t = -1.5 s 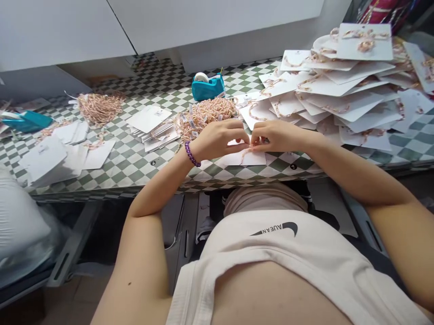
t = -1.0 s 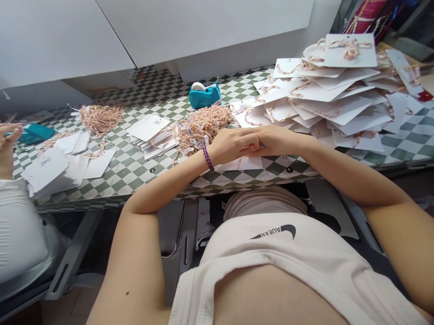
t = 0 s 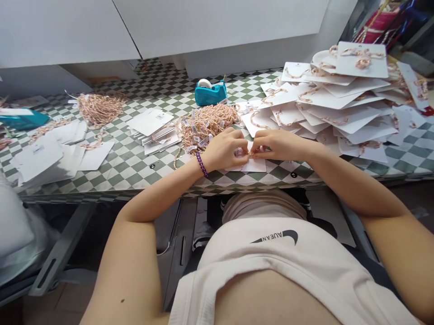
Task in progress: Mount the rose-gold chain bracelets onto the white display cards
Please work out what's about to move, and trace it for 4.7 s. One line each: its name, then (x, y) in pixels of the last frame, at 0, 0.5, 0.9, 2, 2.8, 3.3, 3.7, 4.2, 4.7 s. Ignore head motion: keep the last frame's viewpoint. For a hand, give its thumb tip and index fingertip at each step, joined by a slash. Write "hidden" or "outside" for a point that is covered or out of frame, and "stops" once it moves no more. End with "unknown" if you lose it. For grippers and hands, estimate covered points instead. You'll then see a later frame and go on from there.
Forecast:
white display card: (250, 162) (251, 161) (250, 159) (243, 157) stops
piece of clear tape: hidden hidden hidden hidden (215, 80) (220, 79) (222, 81) (225, 79) (229, 76)
left hand: (246, 156)/(244, 155) (246, 155)/(246, 154) (245, 154)/(243, 154) (237, 153)/(237, 159) stops
right hand: (254, 156)/(253, 156) (256, 159)/(256, 157) (254, 158)/(254, 159) (211, 88)/(221, 85) (212, 75)/(217, 78) (220, 67)/(222, 76) (226, 78)/(229, 80) unknown

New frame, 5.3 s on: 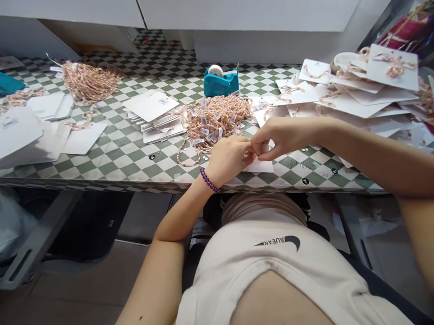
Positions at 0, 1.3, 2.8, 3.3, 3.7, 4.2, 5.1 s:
right hand: (259, 158)/(264, 157) (251, 154)/(256, 156) (253, 154)/(259, 154) (255, 152)/(252, 142) (256, 147)/(255, 137) (255, 147)/(252, 138) (253, 151)/(248, 144)

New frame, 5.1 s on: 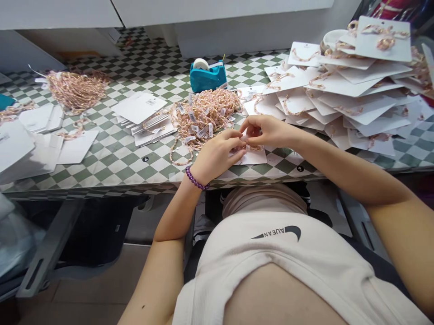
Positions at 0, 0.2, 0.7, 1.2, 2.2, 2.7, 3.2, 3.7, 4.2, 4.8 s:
left hand: (244, 151)/(245, 148) (243, 151)/(243, 149) (245, 150)/(243, 151) (240, 148)/(245, 148) (241, 147)/(245, 146) (240, 146)/(245, 145) (241, 149)/(264, 133) (240, 150)/(260, 138) (236, 137)/(247, 134) (230, 151)/(235, 153)
right hand: (245, 143)/(240, 137) (244, 144)/(240, 135) (252, 137)/(249, 139) (248, 165)/(245, 145) (251, 168)/(244, 156) (252, 168)/(242, 157) (251, 168)/(242, 157) (251, 169)/(242, 158) (260, 155)/(249, 146) (255, 169)/(242, 146)

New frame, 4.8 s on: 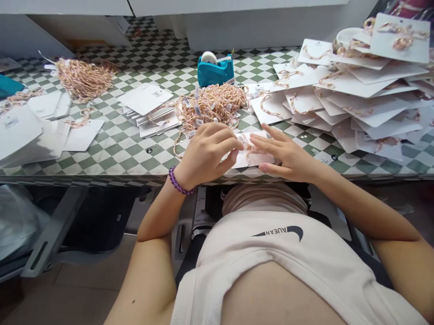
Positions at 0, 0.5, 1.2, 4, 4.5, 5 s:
white display card: (250, 150) (250, 147) (247, 146) (291, 110) (286, 113) (285, 105)
rose-gold chain bracelet: (251, 147) (251, 146) (250, 143) (287, 124) (283, 126) (287, 125)
left hand: (234, 146)/(239, 148) (243, 158)/(245, 156) (243, 157)/(244, 158) unknown
right hand: (258, 165)/(246, 142) (258, 164)/(253, 158) (256, 166)/(252, 154) (312, 122)/(308, 123) (305, 124)/(300, 125) (287, 134)/(300, 124)

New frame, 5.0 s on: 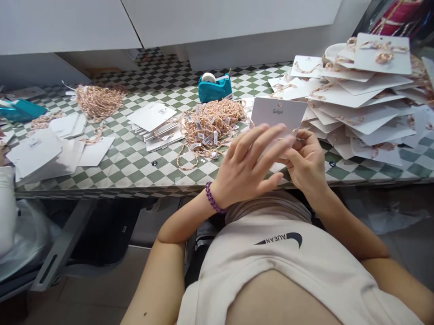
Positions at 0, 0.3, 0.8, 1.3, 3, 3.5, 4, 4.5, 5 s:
white display card: (277, 120) (273, 126) (273, 132) (266, 140) (281, 173) (284, 162) (288, 163) (290, 161) (287, 148)
rose-gold chain bracelet: (281, 138) (279, 139) (275, 146) (266, 152) (272, 162) (277, 168) (280, 172) (282, 171) (279, 168)
left hand: (280, 170)/(280, 142) (271, 167)/(274, 144) (268, 169)/(274, 149) (246, 141)/(245, 142) (242, 164)/(244, 156) (242, 158)/(244, 153) (242, 162)/(252, 151) (241, 165)/(251, 152) (262, 175)/(258, 140)
right hand: (282, 146)/(293, 136) (282, 145)/(292, 136) (293, 137)/(289, 140) (279, 152)/(283, 149) (278, 179)/(289, 164) (281, 169)/(290, 160) (280, 169)/(289, 160) (274, 166)/(281, 157) (281, 163)/(283, 164)

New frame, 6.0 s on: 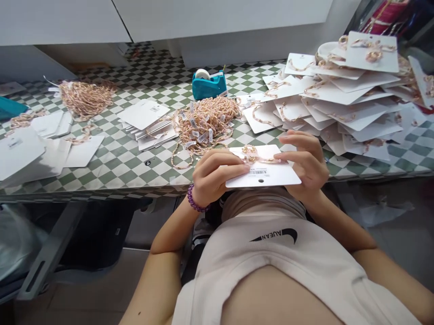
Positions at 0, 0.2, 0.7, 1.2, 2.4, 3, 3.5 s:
white display card: (262, 166) (258, 167) (254, 168) (246, 168) (274, 173) (268, 169) (271, 164)
rose-gold chain bracelet: (256, 158) (254, 158) (251, 159) (247, 159) (264, 165) (265, 163) (269, 163)
left hand: (245, 174)/(249, 170) (240, 174)/(246, 169) (240, 171)/(246, 170) (232, 158)/(233, 158) (260, 181)/(255, 187) (258, 182)/(249, 186) (270, 198)/(260, 168)
right hand: (279, 172)/(273, 160) (285, 165)/(272, 164) (272, 167)/(270, 167) (271, 174)/(265, 172) (286, 158)/(286, 157) (300, 171)/(291, 165) (282, 165)/(279, 165)

